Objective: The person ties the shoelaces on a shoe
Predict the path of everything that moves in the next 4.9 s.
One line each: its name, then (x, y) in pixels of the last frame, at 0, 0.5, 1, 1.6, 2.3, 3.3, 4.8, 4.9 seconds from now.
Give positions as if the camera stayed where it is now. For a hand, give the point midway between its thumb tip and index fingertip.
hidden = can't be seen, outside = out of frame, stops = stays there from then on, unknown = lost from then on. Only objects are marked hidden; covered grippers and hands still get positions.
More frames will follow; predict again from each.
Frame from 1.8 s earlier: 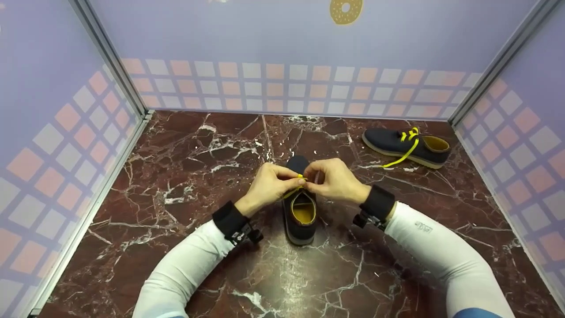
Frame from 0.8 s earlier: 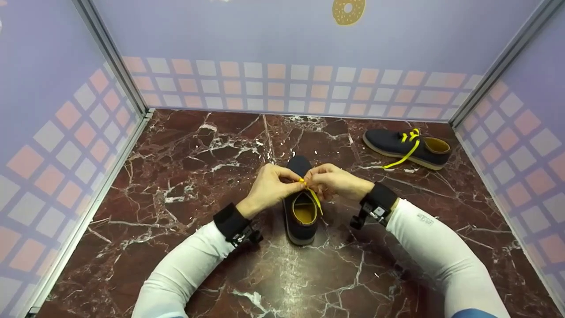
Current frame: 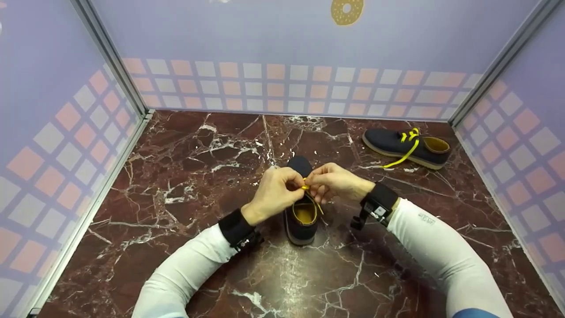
dark shoe with yellow laces: (301, 201) (301, 201) (300, 200) (300, 200) (300, 200) (299, 196) (280, 157) (280, 156)
left hand: (299, 185) (299, 186) (292, 189) (285, 189) (280, 175) (287, 173) (269, 136) (268, 134)
right hand: (302, 182) (305, 184) (311, 187) (316, 188) (317, 175) (313, 177) (292, 139) (291, 138)

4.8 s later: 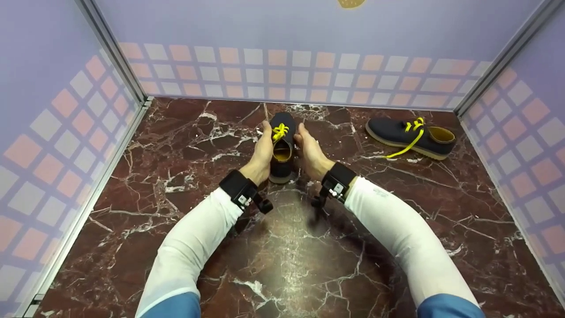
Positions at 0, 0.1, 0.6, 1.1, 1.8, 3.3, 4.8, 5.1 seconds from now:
left hand: (270, 124) (269, 123) (269, 118) (266, 117) (299, 139) (309, 167) (314, 173) (314, 172)
right hand: (294, 128) (293, 126) (290, 122) (289, 122) (326, 102) (413, 123) (422, 138) (421, 139)

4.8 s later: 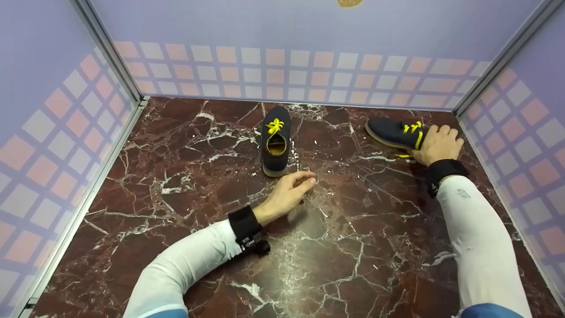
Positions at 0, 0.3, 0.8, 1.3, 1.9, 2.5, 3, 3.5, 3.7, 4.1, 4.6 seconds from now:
dark shoe with yellow laces: (411, 138) (411, 138) (402, 131) (380, 136) (363, 146) (350, 155) (334, 162) (323, 173) (321, 176) (318, 183) (318, 183)
left hand: (312, 174) (312, 173) (315, 173) (316, 173) (316, 172) (314, 167) (316, 165) (314, 163) (314, 168) (306, 170) (305, 171)
right hand: (420, 138) (420, 140) (408, 137) (388, 141) (369, 150) (353, 159) (334, 175) (323, 188) (320, 192) (319, 196) (328, 169)

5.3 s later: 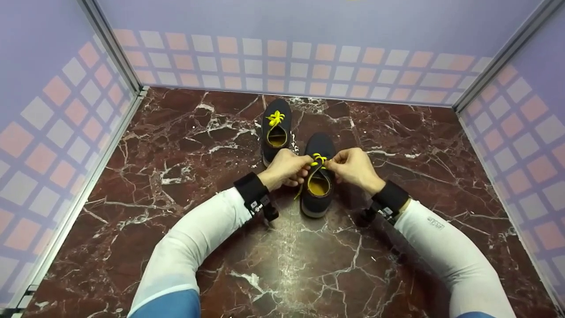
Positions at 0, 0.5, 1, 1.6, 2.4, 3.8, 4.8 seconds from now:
left hand: (308, 162) (304, 147) (309, 140) (316, 147) (324, 151) (321, 149) (323, 144)
right hand: (325, 163) (330, 153) (340, 141) (340, 137) (324, 129) (336, 155) (327, 154)

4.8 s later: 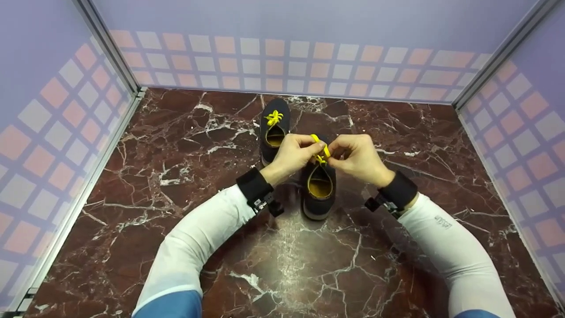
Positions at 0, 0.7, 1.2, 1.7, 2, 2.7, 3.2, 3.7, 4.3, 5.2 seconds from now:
left hand: (321, 144) (320, 143) (317, 134) (305, 122) (302, 122) (291, 130) (298, 119) (309, 162) (312, 166) (315, 160)
right hand: (325, 154) (321, 151) (327, 129) (341, 118) (344, 123) (352, 141) (344, 145) (329, 163) (334, 161) (334, 168)

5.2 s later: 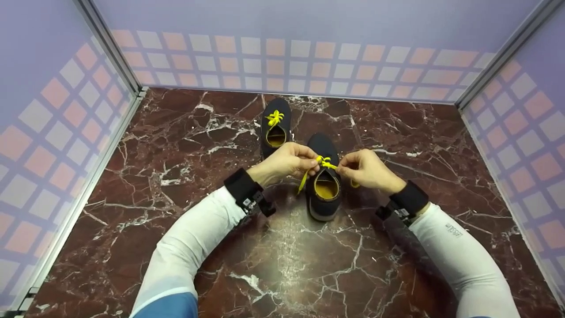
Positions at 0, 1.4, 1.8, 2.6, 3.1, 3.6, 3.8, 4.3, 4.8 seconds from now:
left hand: (316, 161) (324, 152) (325, 152) (324, 155) (323, 154) (321, 152) (321, 152) (320, 153) (310, 147)
right hand: (335, 168) (338, 155) (335, 143) (305, 136) (310, 143) (323, 149) stops

